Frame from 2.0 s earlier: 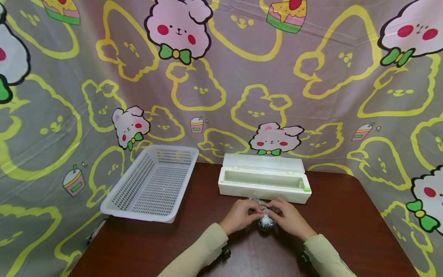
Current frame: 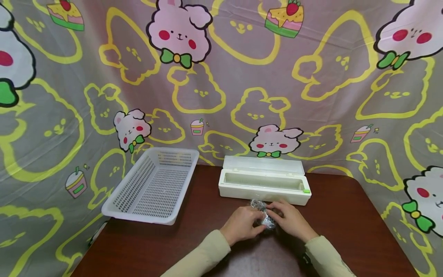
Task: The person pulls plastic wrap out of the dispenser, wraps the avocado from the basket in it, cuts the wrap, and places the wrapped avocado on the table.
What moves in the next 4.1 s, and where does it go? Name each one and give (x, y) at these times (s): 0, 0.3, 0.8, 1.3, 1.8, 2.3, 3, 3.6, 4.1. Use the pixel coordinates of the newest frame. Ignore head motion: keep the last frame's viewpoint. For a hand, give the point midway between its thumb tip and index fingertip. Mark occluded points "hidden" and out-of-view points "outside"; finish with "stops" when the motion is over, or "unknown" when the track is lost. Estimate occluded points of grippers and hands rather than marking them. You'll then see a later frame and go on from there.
left hand: (265, 225) (262, 223) (257, 215) (261, 223) (262, 223) (261, 219) (259, 217) (262, 220) (262, 216)
right hand: (266, 211) (267, 212) (268, 214) (267, 219) (271, 225) (268, 230) (264, 229) (261, 223) (264, 214)

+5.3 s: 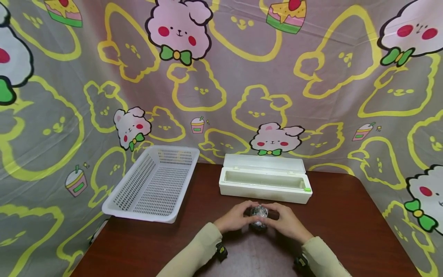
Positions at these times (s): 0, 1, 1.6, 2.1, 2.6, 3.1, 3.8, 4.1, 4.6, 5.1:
left hand: (260, 213) (262, 216) (261, 216) (261, 216) (263, 217) (262, 216) (263, 217) (263, 218) (263, 218) (250, 189)

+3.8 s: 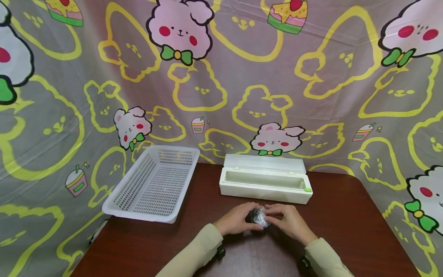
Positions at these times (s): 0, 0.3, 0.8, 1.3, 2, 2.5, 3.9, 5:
dark avocado in clear plastic wrap: (258, 219) (257, 218) (257, 218) (259, 219) (258, 219) (258, 219) (259, 216) (314, 187)
left hand: (263, 217) (263, 219) (263, 218) (251, 189) (240, 176) unknown
right hand: (263, 216) (262, 213) (262, 213) (262, 214) (262, 214) (261, 214) (253, 215) (307, 186)

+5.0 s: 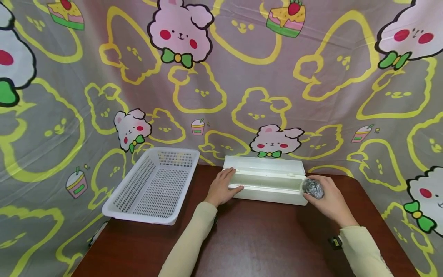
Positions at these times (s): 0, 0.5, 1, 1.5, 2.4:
dark avocado in clear plastic wrap: (313, 189) (329, 186) (334, 193) (333, 197) (332, 198)
right hand: (307, 187) (324, 185) (330, 191) (330, 196) (329, 198)

